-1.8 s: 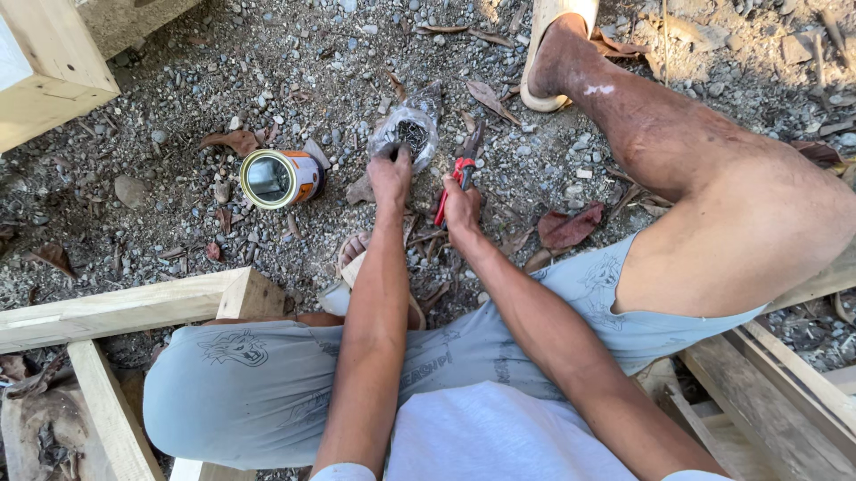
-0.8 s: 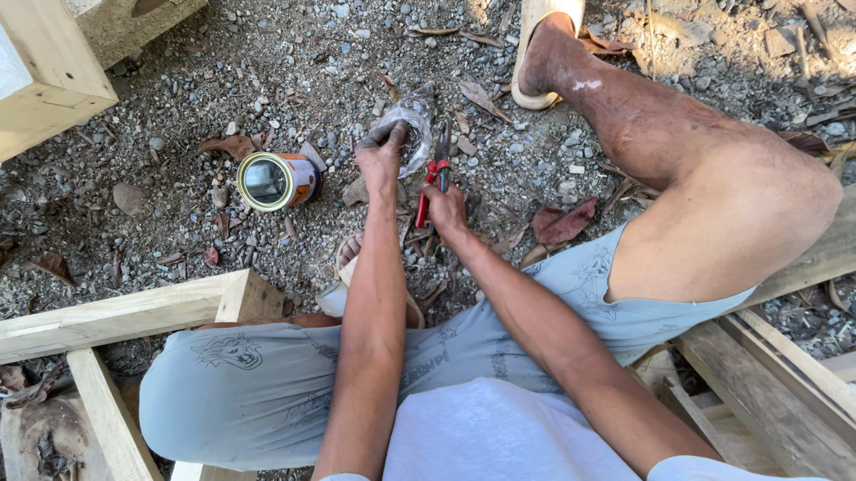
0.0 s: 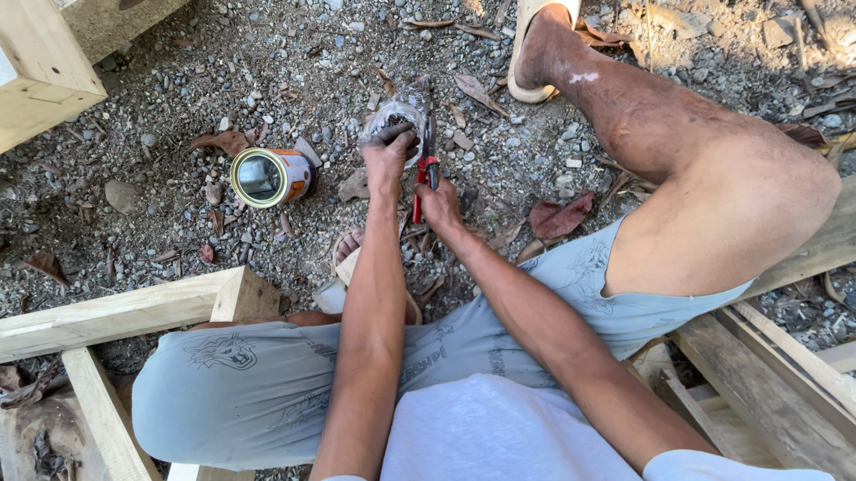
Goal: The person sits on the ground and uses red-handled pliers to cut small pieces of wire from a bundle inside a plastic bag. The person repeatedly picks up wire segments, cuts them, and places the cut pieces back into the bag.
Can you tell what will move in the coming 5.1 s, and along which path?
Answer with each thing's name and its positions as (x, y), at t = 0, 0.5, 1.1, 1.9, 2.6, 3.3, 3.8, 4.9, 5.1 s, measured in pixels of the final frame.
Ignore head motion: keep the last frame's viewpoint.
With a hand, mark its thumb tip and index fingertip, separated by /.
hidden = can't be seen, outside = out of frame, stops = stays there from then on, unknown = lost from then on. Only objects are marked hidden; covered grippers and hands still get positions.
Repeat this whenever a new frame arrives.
red-handled pliers: (427, 166) (429, 165) (427, 163) (429, 161) (437, 158) (454, 158) (462, 159) (451, 157) (450, 157)
left hand: (411, 133)/(411, 125) (422, 138)/(420, 128) (414, 134)/(411, 128) (423, 138)/(421, 132) (431, 131)/(429, 125) (265, 167)/(259, 165) (324, 140)/(320, 139) (401, 130)/(399, 128) (402, 136)/(400, 132)
right hand: (417, 186)/(420, 187) (419, 187)/(417, 187) (418, 187)/(413, 184) (419, 183)/(413, 192) (427, 175)/(417, 190) (444, 162)/(436, 176) (447, 164)/(439, 176) (437, 166)/(432, 180) (435, 166)/(429, 182)

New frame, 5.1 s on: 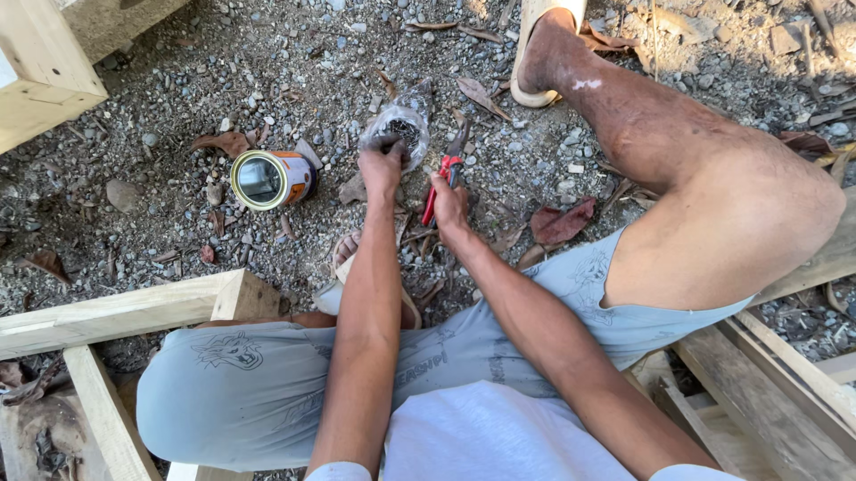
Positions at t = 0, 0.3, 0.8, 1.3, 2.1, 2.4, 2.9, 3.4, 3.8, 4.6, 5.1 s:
red-handled pliers: (449, 164) (444, 167) (423, 174) (423, 174) (418, 174) (418, 174) (420, 172) (434, 166) (454, 163) (454, 165) (461, 164)
left hand: (402, 143)/(400, 138) (402, 151)/(397, 138) (400, 148)/(400, 137) (395, 145)/(394, 140) (409, 143)/(404, 142) (411, 144)/(407, 142) (412, 148)/(409, 144) (430, 138)/(425, 133) (429, 131)/(423, 126) (336, 142)/(331, 141) (409, 163)/(401, 148)
right hand: (434, 174)/(428, 190) (430, 177)/(425, 194) (415, 194)/(419, 204) (414, 193)/(417, 200) (411, 194)/(410, 196) (412, 196)/(413, 195) (413, 192)/(409, 199) (422, 178)/(413, 198) (445, 167)/(434, 185) (441, 171)/(432, 185) (449, 173)/(440, 189)

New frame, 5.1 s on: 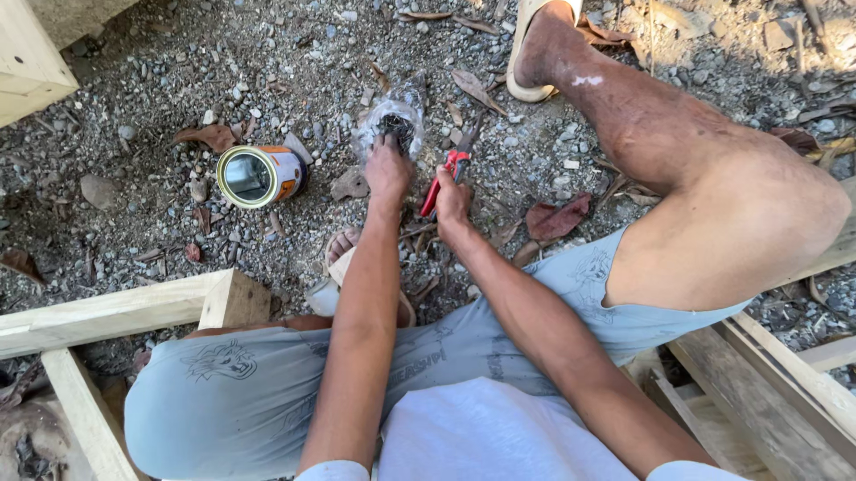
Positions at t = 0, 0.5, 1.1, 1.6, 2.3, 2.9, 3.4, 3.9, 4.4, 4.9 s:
red-handled pliers: (455, 160) (451, 161) (447, 162) (426, 165) (415, 167) (425, 166) (433, 162) (454, 160) (438, 164) (453, 162)
left hand: (402, 158)/(394, 142) (398, 146)/(395, 139) (411, 153)/(402, 148) (404, 138)/(406, 132) (406, 141)/(401, 133) (422, 142)/(421, 135) (431, 134)/(430, 128) (379, 125)/(376, 116) (253, 175)/(243, 181) (396, 142)/(390, 139)
right hand: (443, 169)/(434, 186) (439, 168)/(430, 185) (434, 170)/(426, 188) (416, 186)/(415, 196) (408, 194)/(410, 192) (411, 187)/(406, 196) (419, 175)/(411, 192) (441, 166)/(431, 179) (422, 169)/(414, 183) (439, 166)/(435, 184)

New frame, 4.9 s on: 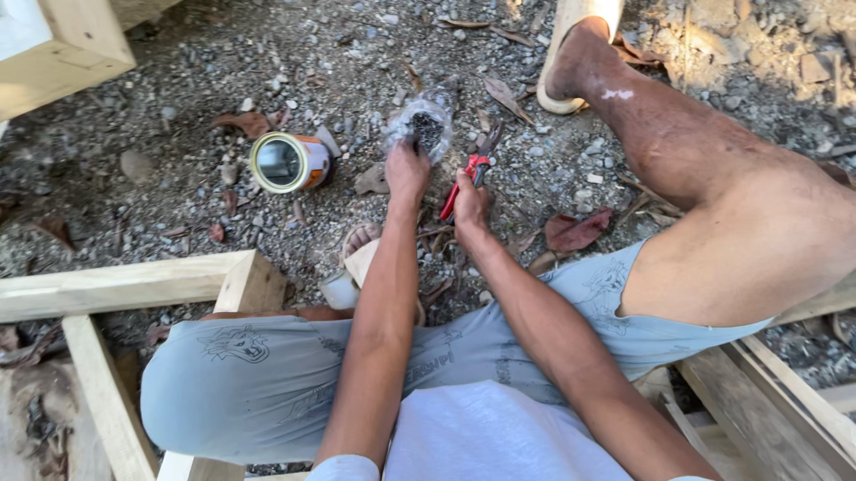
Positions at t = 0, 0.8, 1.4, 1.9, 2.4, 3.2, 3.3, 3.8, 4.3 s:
red-handled pliers: (475, 164) (471, 162) (462, 163) (455, 165) (450, 164) (432, 169) (432, 169) (434, 171) (449, 163)
left hand: (419, 143)/(413, 139) (414, 146)/(411, 142) (404, 143)/(404, 138) (403, 144)/(400, 138) (418, 144)/(417, 136) (423, 143)/(421, 132) (422, 144)/(419, 134) (426, 147)/(424, 141) (446, 134)/(446, 126)
right hand: (461, 168)/(456, 186) (457, 169)/(450, 182) (449, 171)/(443, 188) (442, 180)/(441, 195) (436, 182)/(431, 194) (427, 196)/(426, 195) (425, 196)/(426, 192) (425, 191)/(424, 189) (437, 175)/(429, 192)

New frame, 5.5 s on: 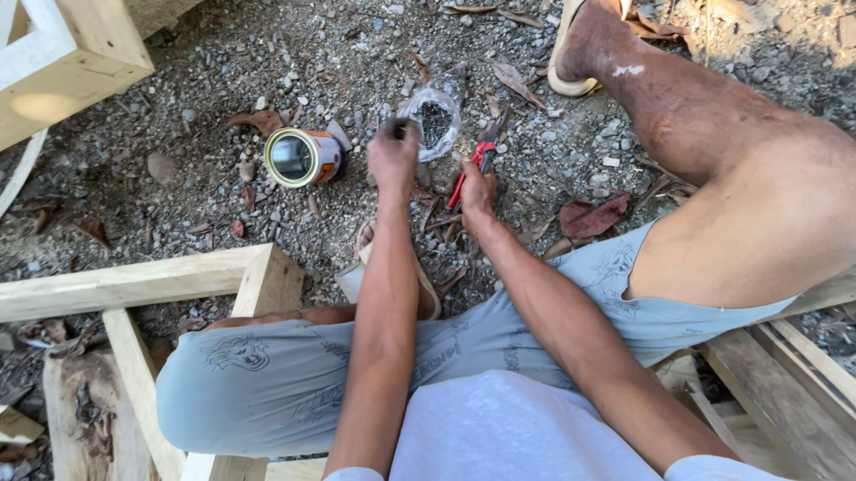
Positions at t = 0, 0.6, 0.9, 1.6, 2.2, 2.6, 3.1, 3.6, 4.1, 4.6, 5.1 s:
red-handled pliers: (481, 152) (483, 142) (480, 146) (472, 147) (444, 157) (440, 159) (441, 158) (455, 150) (480, 145) (484, 148) (500, 152)
left hand: (411, 129)/(406, 125) (438, 127)/(432, 116) (428, 125)/(421, 123) (418, 136)/(415, 132) (427, 129)/(424, 121) (429, 131)/(425, 123) (433, 131)/(428, 122) (450, 122)/(447, 113) (427, 106)/(426, 96) (287, 165)/(279, 167) (431, 164)/(427, 164)
right hand: (466, 160)/(459, 177) (467, 154)/(462, 171) (465, 154)/(462, 169) (457, 160)/(452, 177) (438, 182)/(440, 180) (435, 186)/(435, 181) (433, 180)/(430, 182) (442, 164)/(435, 175) (464, 155)/(459, 165) (468, 154)/(459, 165) (484, 153)/(475, 164)

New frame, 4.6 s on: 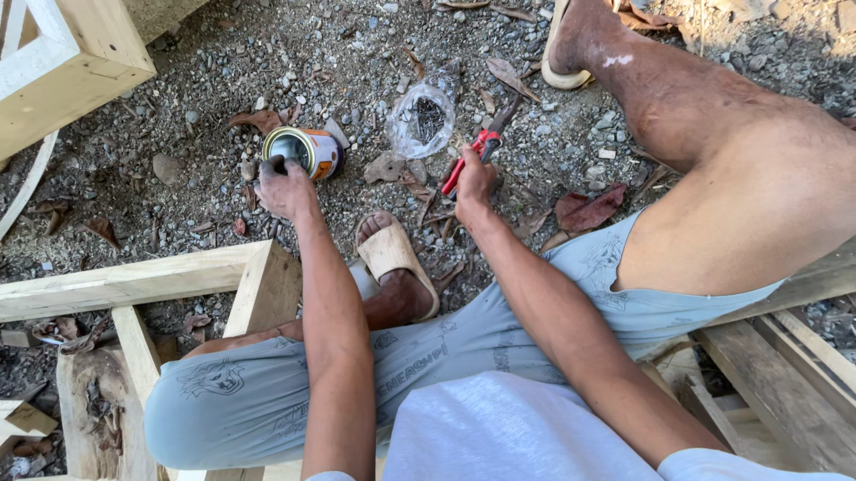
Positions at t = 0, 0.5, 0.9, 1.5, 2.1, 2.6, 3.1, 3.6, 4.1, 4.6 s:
red-handled pliers: (484, 140) (501, 145) (496, 141) (485, 139) (443, 147) (441, 147) (442, 148) (449, 146) (482, 141) (478, 142)
left hand: (285, 161)/(278, 163) (430, 158)/(427, 158) (433, 161)/(425, 167) (422, 144)/(422, 136) (434, 120)/(429, 116) (430, 114)/(429, 113) (432, 119)/(428, 116) (441, 114)/(438, 107) (412, 108)/(408, 98) (300, 154)/(290, 158)
right hand: (468, 148)/(458, 158) (484, 146)/(476, 157) (480, 145)/(472, 155) (467, 150)/(465, 158) (433, 171)/(431, 170) (433, 174)/(430, 170) (434, 173)/(430, 166) (438, 163)/(430, 175) (467, 146)/(461, 154) (461, 151)/(458, 162)

